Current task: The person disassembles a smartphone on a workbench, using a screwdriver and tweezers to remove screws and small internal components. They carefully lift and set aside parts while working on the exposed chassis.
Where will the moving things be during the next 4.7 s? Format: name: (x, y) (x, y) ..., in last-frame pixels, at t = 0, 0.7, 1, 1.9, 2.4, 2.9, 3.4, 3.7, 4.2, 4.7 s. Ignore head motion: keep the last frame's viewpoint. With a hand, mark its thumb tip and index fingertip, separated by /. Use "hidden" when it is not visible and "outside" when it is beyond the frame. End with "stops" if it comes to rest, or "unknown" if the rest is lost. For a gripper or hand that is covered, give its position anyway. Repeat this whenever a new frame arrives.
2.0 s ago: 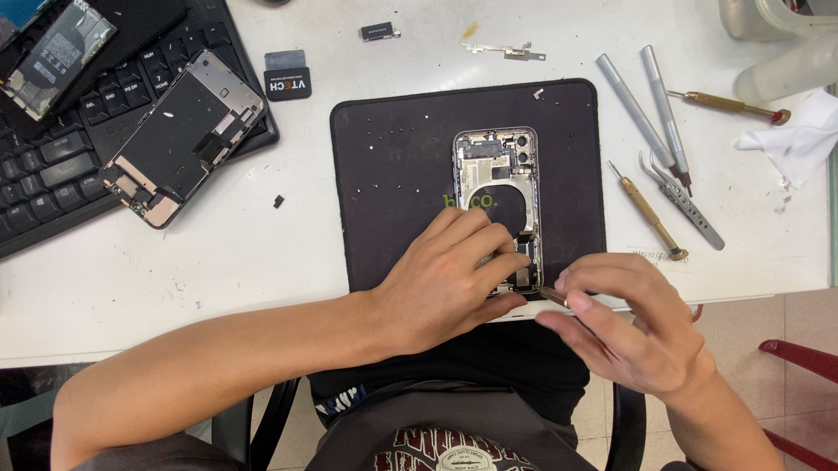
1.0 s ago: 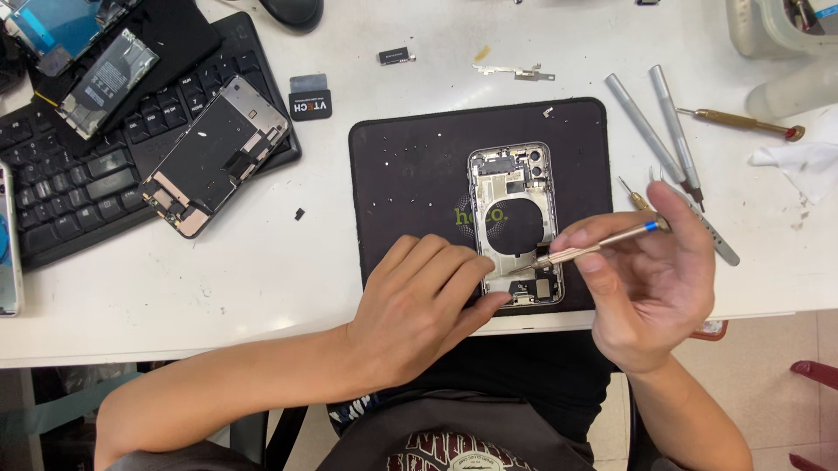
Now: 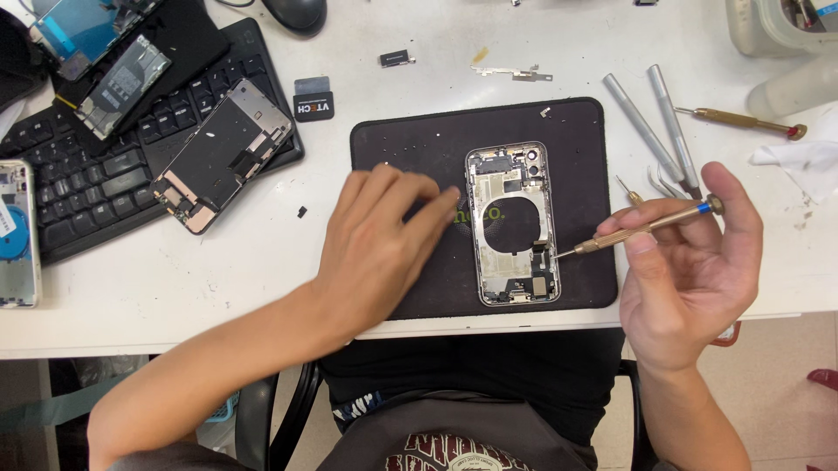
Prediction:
screwdriver with blue band: (638, 230) (591, 276) (592, 275) (570, 289) (572, 288) (561, 330) (558, 301) (555, 301) (571, 284) (556, 299)
black speaker module: (538, 287) (538, 287) (538, 287) (538, 287) (535, 288) (529, 305) (530, 294) stops
left hand: (442, 222)/(450, 192) (539, 308)/(536, 267) (538, 305)/(536, 269) (529, 306)/(539, 265) (512, 309)/(524, 259) (510, 311)/(521, 262) (510, 311)/(519, 269) stops
right hand: (639, 227)/(706, 172) (549, 288)/(561, 244) (552, 290)/(558, 242) (537, 306)/(540, 264) (532, 313)/(533, 271) (552, 322)/(547, 302) (544, 316)/(536, 288) (546, 314)/(533, 291) (545, 296)/(535, 273) (541, 314)/(531, 287)

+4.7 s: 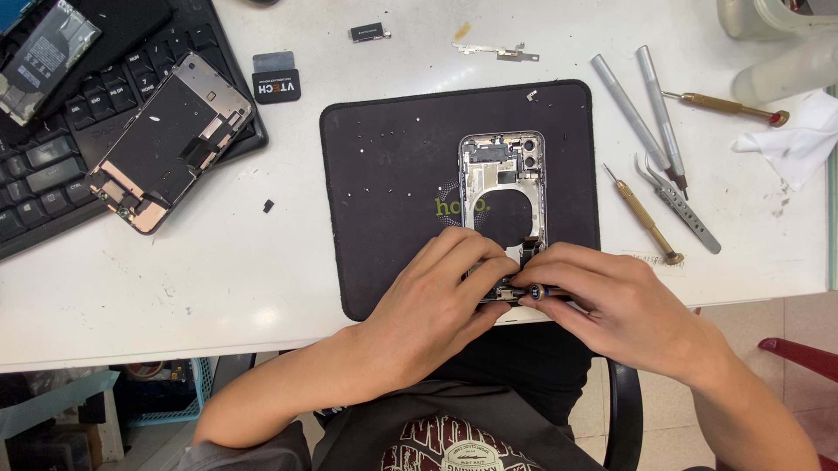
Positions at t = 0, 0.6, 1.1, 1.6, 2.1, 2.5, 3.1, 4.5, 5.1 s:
screwdriver with blue band: (550, 292) (572, 270) (551, 298) (544, 346) (583, 376) (621, 426) (614, 421) (618, 394) (707, 330)
black speaker module: (527, 283) (530, 281) (529, 281) (523, 304) (534, 338) (560, 435) (568, 440) (579, 366) (653, 253)
left hand: (507, 312)/(513, 268) (507, 312)/(518, 264) (506, 312)/(516, 266) (506, 308)/(512, 269) (509, 311)/(514, 271) (518, 335)/(525, 301) (546, 463)/(548, 434) (551, 402)/(560, 367) (537, 306)/(539, 272)
right hand: (534, 307)/(523, 279) (541, 283)/(533, 255) (530, 315)/(531, 270) (543, 324)/(537, 302) (545, 352)/(534, 351) (550, 420)/(556, 442) (541, 405)/(548, 438) (563, 379)/(551, 414) (653, 289)/(671, 269)

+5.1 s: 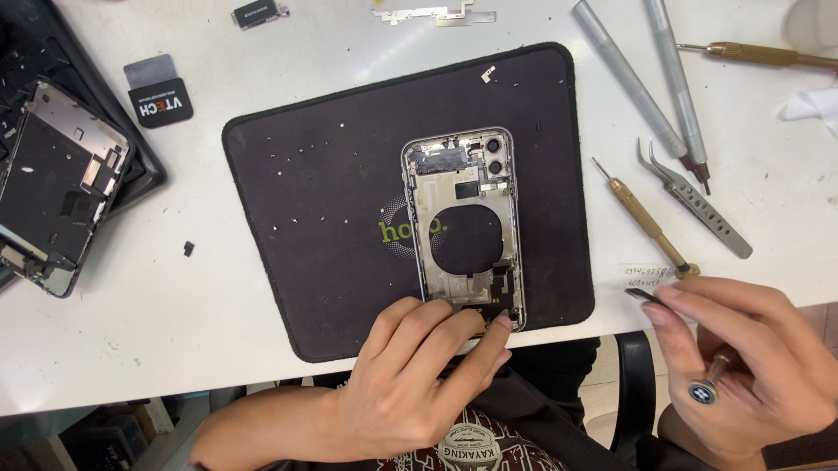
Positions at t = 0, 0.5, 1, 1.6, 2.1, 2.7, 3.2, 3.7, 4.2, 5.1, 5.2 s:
screwdriver with blue band: (715, 374) outside (713, 350) (520, 394) (515, 378) (523, 373) (522, 368) (522, 361) (513, 366) stops
black speaker module: (646, 296) (775, 233) (800, 188) (796, 220) stops
left hand: (498, 358)/(497, 322) (492, 348)/(495, 319) (419, 380)/(433, 346) (420, 373)/(439, 341) (426, 361)/(443, 330) (431, 361)/(433, 335) (441, 354)/(437, 327) (445, 357)/(442, 324) (442, 353)/(436, 326) stops
right hand: (654, 311)/(678, 291) (802, 254)/(813, 235) (797, 223)/(792, 208) (503, 354)/(478, 340) (482, 347)/(473, 328) (480, 344)/(475, 325) (474, 340)/(475, 322) (471, 341)/(474, 317) (469, 344)/(470, 321) (474, 344)/(476, 327) (472, 345)/(470, 320)

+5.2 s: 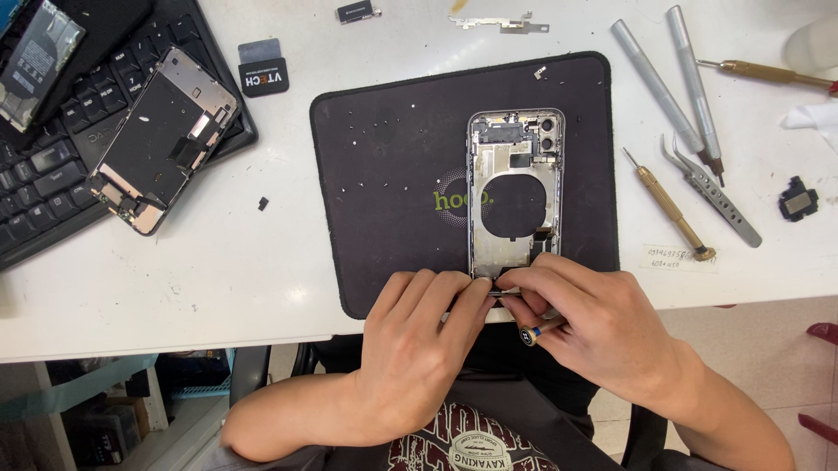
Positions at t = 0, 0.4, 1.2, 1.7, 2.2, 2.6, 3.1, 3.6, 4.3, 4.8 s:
left hand: (482, 308)/(483, 278) (484, 302)/(485, 277) (485, 305)/(484, 279) (486, 304)/(485, 276) (475, 313)/(479, 280) (474, 317)/(481, 283) (480, 301)/(480, 287) (476, 314)/(474, 286) (480, 313)/(473, 287) (481, 318)/(486, 295)

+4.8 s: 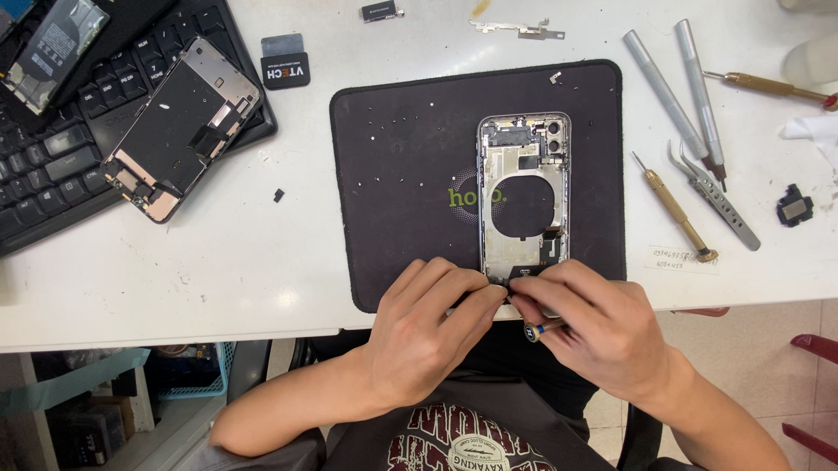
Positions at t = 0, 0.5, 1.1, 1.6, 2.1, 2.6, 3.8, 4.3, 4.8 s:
open smartphone chassis: (524, 204) (522, 202) (518, 201) (518, 201) (518, 201) (532, 215) (499, 262) stops
screwdriver with blue band: (551, 326) (537, 356) (540, 379) (631, 346) (664, 343) (835, 342) hidden hidden hidden
small black bracket: hidden hidden (488, 341) (252, 201) stops
gold screwdriver with brass cap: (674, 208) (674, 208) (674, 208) (674, 208) (674, 208) (674, 208) (674, 208) (659, 196) (532, 222)
left hand: (491, 312)/(498, 289) (491, 303)/(490, 284) (480, 355)/(474, 333) (245, 210)/(240, 199) (285, 235)/(273, 206) (526, 334)/(509, 274) (437, 332)/(421, 212) (425, 325)/(400, 207) (430, 324)/(409, 210)
right hand: (519, 302)/(521, 283) (515, 327)/(515, 304) (499, 340)/(508, 321) (598, 302)/(609, 285) (639, 296)/(649, 283) outside/(804, 309) (666, 232)/(669, 216) (660, 249)/(667, 230) (543, 322)/(527, 284)

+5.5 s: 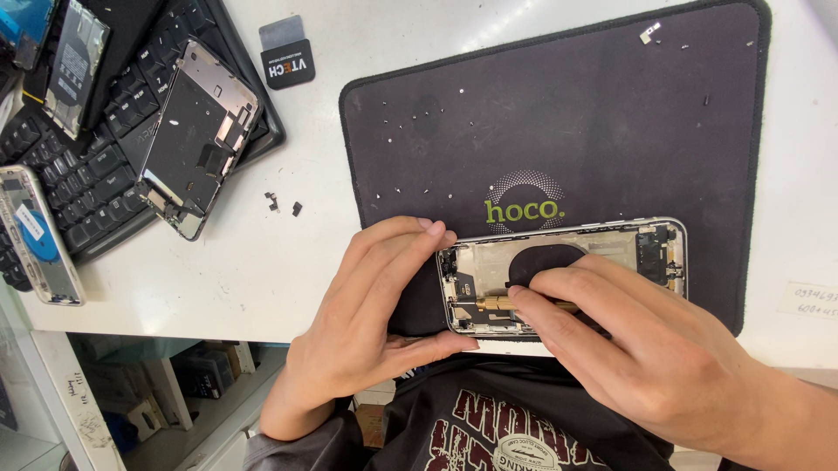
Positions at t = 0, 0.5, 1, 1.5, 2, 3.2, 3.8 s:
gold screwdriver with brass cap: (557, 305) (543, 310) (539, 309) (543, 304) (540, 310) (546, 312) (546, 316)
right hand: (550, 336)/(525, 295) (529, 333)/(517, 293) (532, 323)/(515, 291) (517, 325)/(506, 284) (508, 316)/(505, 268) (515, 328)/(508, 283) (509, 323)/(508, 284)

